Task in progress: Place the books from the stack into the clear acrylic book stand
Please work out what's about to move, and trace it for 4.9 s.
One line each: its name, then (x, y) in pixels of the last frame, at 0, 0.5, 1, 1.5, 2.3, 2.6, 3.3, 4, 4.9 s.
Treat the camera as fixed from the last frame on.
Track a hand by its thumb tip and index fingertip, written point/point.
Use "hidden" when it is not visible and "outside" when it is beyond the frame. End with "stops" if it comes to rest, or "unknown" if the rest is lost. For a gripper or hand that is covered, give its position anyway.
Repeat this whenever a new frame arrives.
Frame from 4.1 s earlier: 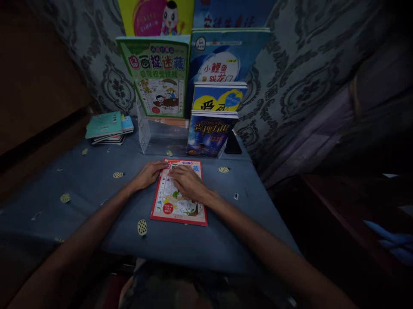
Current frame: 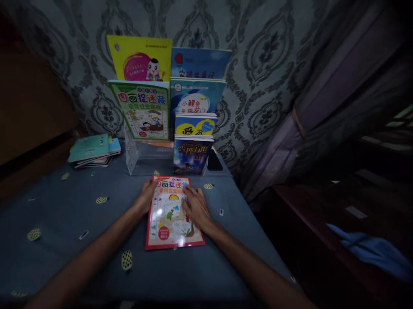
red-bordered picture puzzle book: (173, 212) (171, 208) (167, 211) (173, 208) (167, 190) (173, 179) (165, 225) stops
left hand: (158, 179)/(158, 179) (155, 170)/(165, 174) (158, 171)/(170, 175) (159, 176)/(162, 173) (153, 175)/(160, 170) (149, 180)/(154, 175) (146, 211)/(148, 199) (146, 218)/(152, 217) (146, 218)/(152, 216)
right hand: (183, 199)/(180, 189) (180, 192)/(178, 181) (178, 195)/(173, 193) (185, 186)/(181, 188) (192, 186)/(186, 184) (199, 188)/(191, 181) (187, 230)/(178, 227) (163, 212)/(155, 198) (179, 215)/(175, 199)

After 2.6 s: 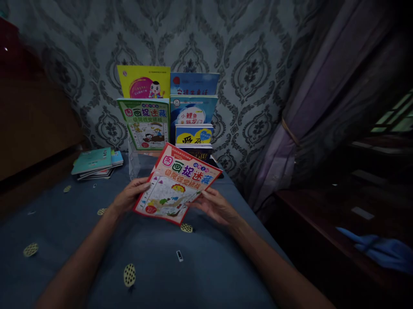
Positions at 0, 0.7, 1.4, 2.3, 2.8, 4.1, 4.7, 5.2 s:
red-bordered picture puzzle book: (176, 185) (168, 232) (170, 237) (170, 236) (169, 235) (164, 172) (140, 108) (145, 118)
left hand: (152, 186)/(157, 181) (150, 218)/(151, 205) (149, 227)/(155, 226) (149, 227)/(155, 225) (150, 225)/(155, 224) (142, 177)/(149, 177) (118, 113)/(123, 113) (127, 123)/(131, 122)
right hand: (202, 192)/(193, 186) (192, 237)/(183, 234) (167, 221)/(158, 207) (182, 225)/(177, 208) outside/(174, 265) (182, 175)/(179, 169) (160, 107)/(155, 104) (163, 116)/(160, 114)

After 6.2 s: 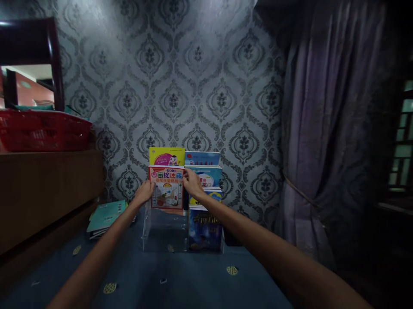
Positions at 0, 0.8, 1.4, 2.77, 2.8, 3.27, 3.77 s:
left hand: (153, 182)/(153, 185) (155, 183)/(153, 180) (151, 184)/(152, 185) (107, 229)/(111, 219) (107, 228)/(111, 218) (107, 228)/(109, 221) (111, 232)/(112, 225)
right hand: (185, 178)/(180, 170) (179, 184)/(175, 171) (182, 191)/(177, 178) (181, 280)/(174, 283) (181, 281)/(175, 283) (180, 280)/(176, 285) (180, 279)/(174, 287)

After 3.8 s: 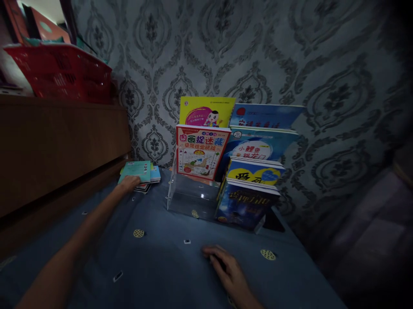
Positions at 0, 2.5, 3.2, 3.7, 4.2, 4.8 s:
teal paperback book: (136, 173) (133, 230) (132, 246) (181, 284) (221, 283) (223, 288)
left hand: (138, 188)/(139, 182) (145, 183)/(148, 175) (137, 218)/(140, 208) (182, 244)/(183, 230) (202, 232)/(209, 226) (197, 231)/(205, 233)

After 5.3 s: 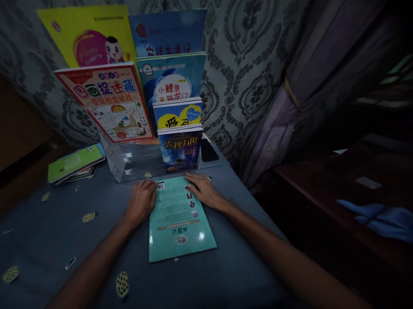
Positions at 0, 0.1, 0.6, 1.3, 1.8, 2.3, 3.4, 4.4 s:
teal paperback book: (178, 216) (178, 217) (177, 220) (166, 221) (166, 222) (167, 223) (168, 206) (169, 206)
left hand: (155, 189)/(161, 186) (160, 190)/(164, 185) (175, 187)/(179, 180) (187, 190)/(191, 182) (189, 194)/(195, 188) (198, 219)/(200, 194) (190, 191)/(192, 181) (189, 200)/(197, 196)
right hand: (188, 185)/(182, 177) (189, 183)/(183, 175) (192, 177)/(185, 168) (197, 172)/(189, 166) (194, 173)/(189, 168) (195, 174)/(189, 169) (192, 177)/(184, 172) (191, 180)/(185, 182)

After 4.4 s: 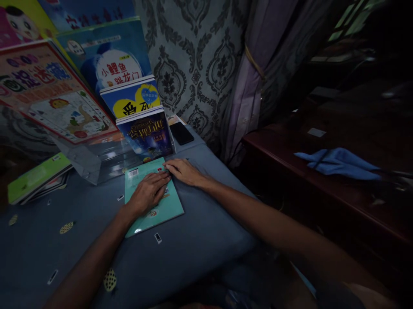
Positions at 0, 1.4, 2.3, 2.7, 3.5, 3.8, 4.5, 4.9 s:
teal paperback book: (151, 196) (148, 194) (144, 197) (143, 199) (142, 198) (143, 198) (149, 207) (154, 207)
left hand: (166, 185)/(174, 179) (170, 206)/(181, 197) (170, 231)/(180, 218) (154, 241)/(161, 225) (123, 254)/(135, 244) (121, 255)/(133, 235) (120, 262)/(135, 249) (139, 235)/(138, 210)
right hand: (166, 166)/(161, 169) (172, 187)/(173, 196) (181, 217)/(169, 216) (182, 218)/(171, 217) (120, 246)/(110, 236) (120, 212)/(111, 207) (122, 197)/(118, 195) (124, 198)/(118, 191)

